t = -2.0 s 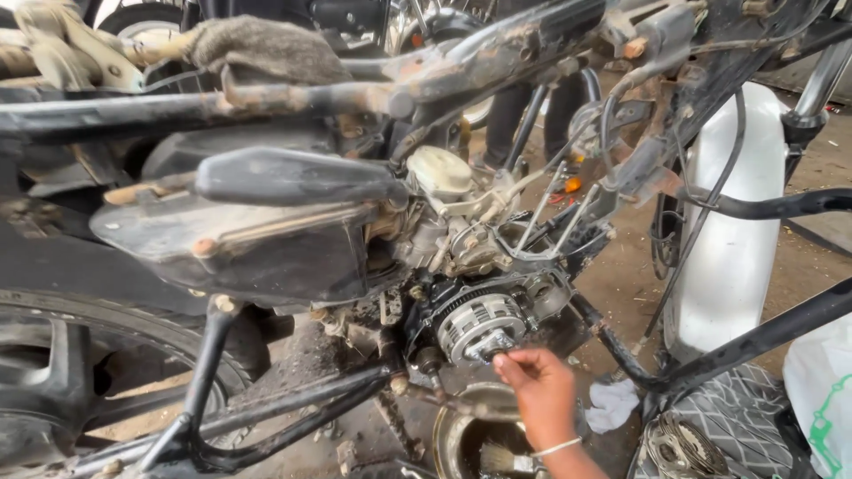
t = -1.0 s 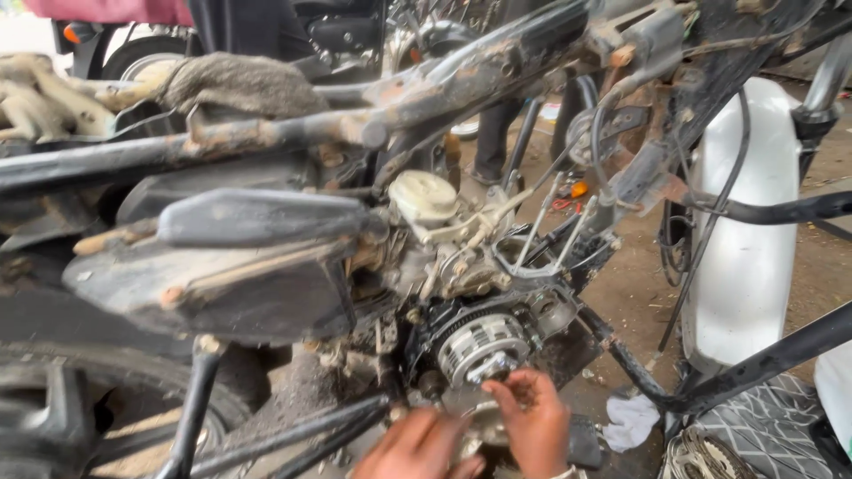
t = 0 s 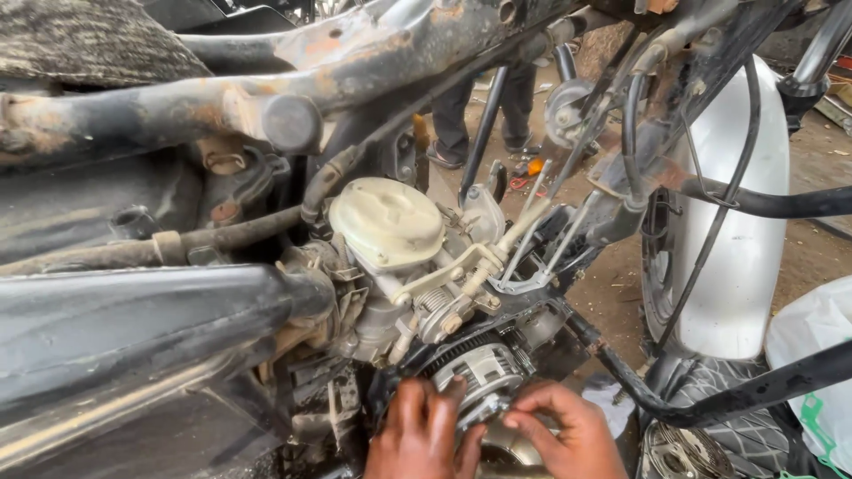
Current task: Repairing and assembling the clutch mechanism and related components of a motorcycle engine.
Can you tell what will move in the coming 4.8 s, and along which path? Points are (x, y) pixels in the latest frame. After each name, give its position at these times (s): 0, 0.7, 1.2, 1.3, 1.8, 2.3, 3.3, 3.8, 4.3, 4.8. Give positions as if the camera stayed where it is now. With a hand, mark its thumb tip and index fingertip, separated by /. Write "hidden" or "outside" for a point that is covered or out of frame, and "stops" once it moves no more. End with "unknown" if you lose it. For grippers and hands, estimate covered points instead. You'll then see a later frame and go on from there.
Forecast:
left hand: (475, 433)/(456, 376) (451, 444)/(459, 374) (447, 442)/(458, 380) (445, 439)/(454, 378) (452, 436)/(458, 374) (493, 417)/(457, 373) unknown
right hand: (503, 419)/(515, 413) (488, 451)/(486, 421) (480, 469)/(484, 410) (498, 456)/(488, 410) (523, 432)/(488, 409) outside/(482, 478) outside outside outside outside/(482, 469)

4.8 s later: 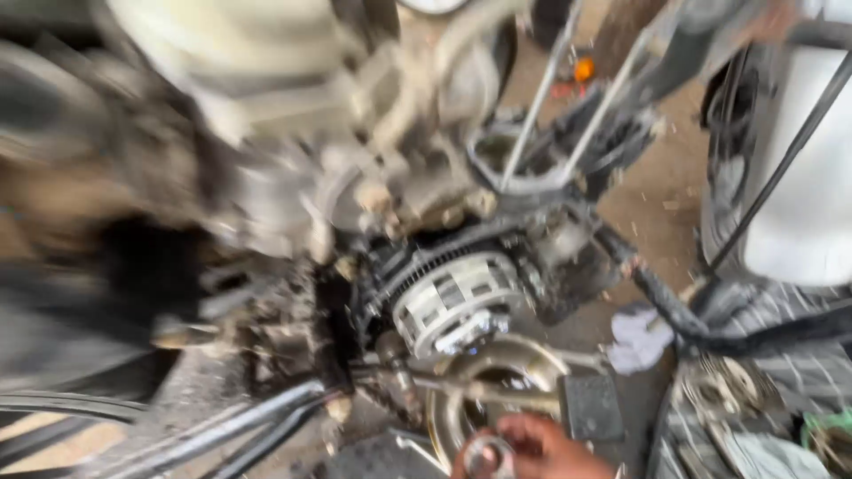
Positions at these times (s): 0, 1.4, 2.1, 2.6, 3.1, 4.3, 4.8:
paint brush with dark handle: hidden hidden (570, 414) hidden hidden (564, 424) (534, 430)
round silver metal rotor: (487, 459) (480, 394) (496, 400) (520, 399) (491, 388) (506, 403) (506, 406)
left hand: (488, 449)/(488, 433) (474, 372)/(471, 367) (507, 399)/(487, 385) (519, 387)/(508, 376) (479, 366)/(485, 356) (483, 375)/(501, 369) (484, 381)/(500, 373)
right hand: (511, 457)/(502, 433) (600, 425)/(586, 413) (585, 435)/(564, 421) (606, 435)/(603, 420) (601, 421)/(598, 397) (557, 446)/(547, 417) (554, 449)/(545, 423)

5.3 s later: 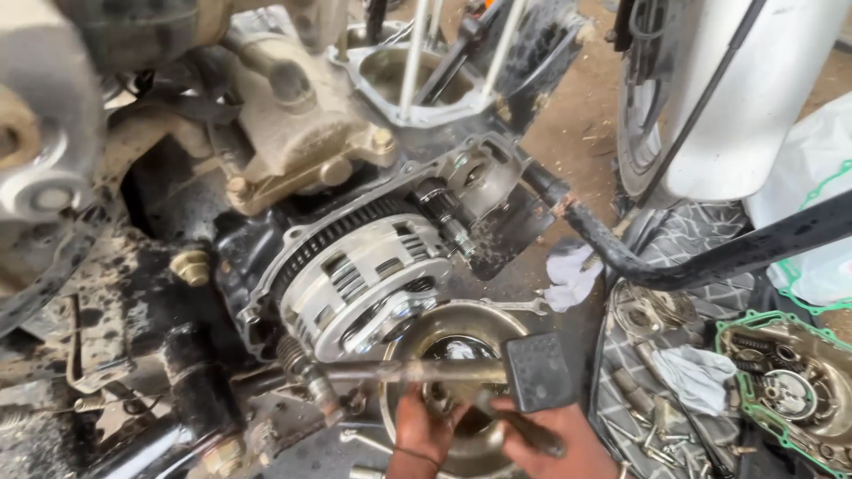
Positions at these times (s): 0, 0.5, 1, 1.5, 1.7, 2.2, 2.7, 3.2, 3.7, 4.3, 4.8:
paint brush with dark handle: (511, 419) (474, 422) (451, 430) (469, 436) (476, 438) (468, 437) (453, 440) (458, 438) (462, 436) (492, 426) (499, 437)
round silver metal rotor: (441, 397) (434, 398) (437, 393) (434, 417) (440, 417) (435, 412) (440, 417) (437, 420) (431, 410) (416, 410) (417, 409)
left hand: (419, 382)/(436, 373) (404, 380)/(428, 372) (408, 377)/(429, 372) (406, 389)/(423, 378) (407, 382)/(426, 373) (401, 384)/(413, 371) (410, 389)/(417, 377) (413, 391)/(410, 378) (404, 382)/(408, 377) (409, 373)/(413, 384) (406, 376)/(407, 373)
right hand: (511, 449)/(500, 414) (476, 448)/(468, 426) (481, 452)/(474, 439) unknown

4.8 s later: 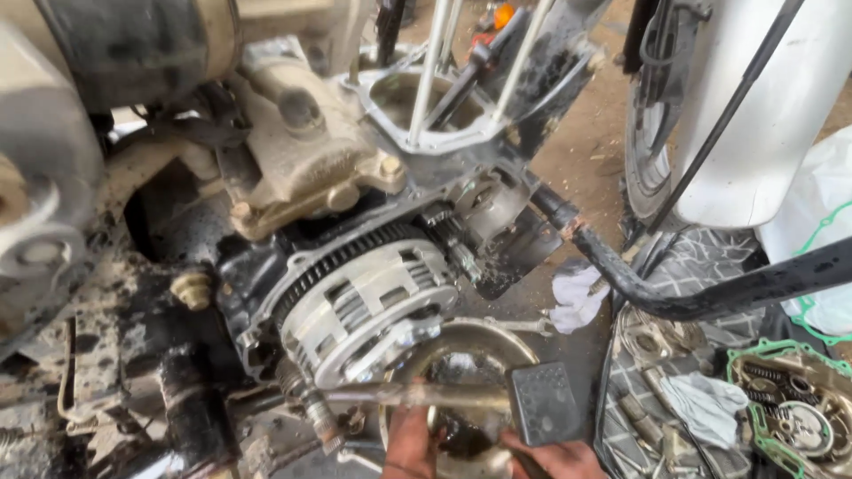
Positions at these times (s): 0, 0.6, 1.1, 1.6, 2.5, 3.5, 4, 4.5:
paint brush with dark handle: (516, 450) (522, 450) (489, 453) (491, 452) (506, 432) (483, 433) (471, 434) (467, 448)
round silver metal rotor: (431, 418) (426, 417) (440, 423) (452, 417) (457, 427) (442, 419) stops
left hand: (422, 383)/(422, 381) (410, 382)/(419, 385) (399, 379)/(422, 396) (407, 377)/(427, 389) (478, 432)/(455, 399) (423, 393)/(433, 393) (428, 391)/(455, 379) (414, 381)/(445, 380)
right hand: (514, 456)/(506, 436) (502, 436)/(499, 431) (500, 449)/(492, 426) (494, 462)/(490, 443) (490, 422)/(487, 409) (513, 438)/(508, 414) (478, 435)/(483, 421) (488, 455)/(472, 434)

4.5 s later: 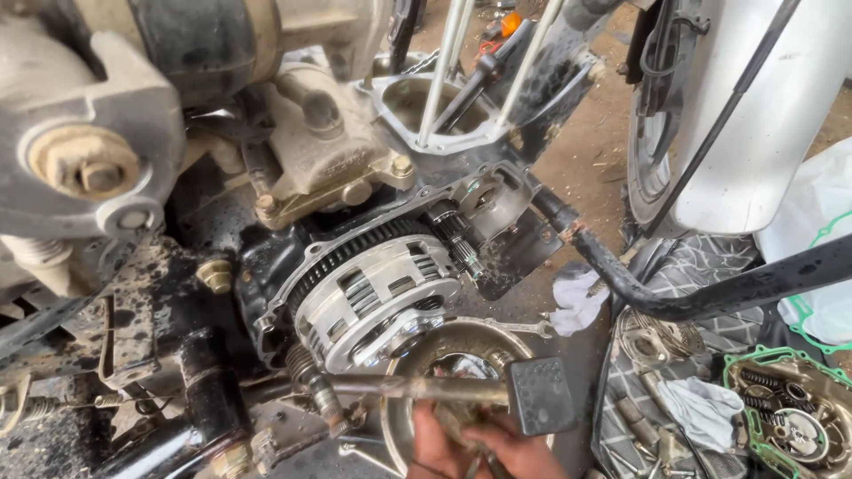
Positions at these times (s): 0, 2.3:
paint brush with dark handle: (474, 442) (547, 441)
round silver metal rotor: (450, 415) (428, 412)
left hand: (424, 373)/(454, 375) (408, 376)/(434, 384)
right hand: (494, 449)/(479, 428) (515, 424)/(514, 393)

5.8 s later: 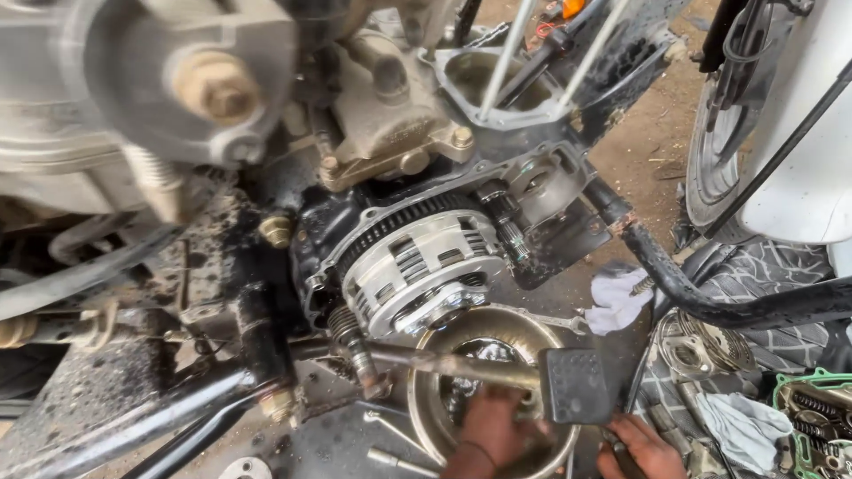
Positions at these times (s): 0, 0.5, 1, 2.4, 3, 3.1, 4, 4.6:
paint brush with dark handle: (618, 450) (589, 449) (583, 461) (526, 430) (488, 424) (512, 428) (578, 446) (628, 460)
left hand: (526, 414)/(519, 393) (477, 393)/(483, 380) (469, 412)/(474, 393) (447, 369)/(458, 375) (434, 353)/(461, 356) (436, 353)/(463, 357) (456, 376)/(461, 373) (511, 373)/(513, 352)
right hand: (606, 446)/(608, 419) (573, 445)/(570, 407) (563, 452)/(555, 414) (517, 421)/(498, 397) (499, 428)/(490, 388) (509, 427)/(498, 386) unknown

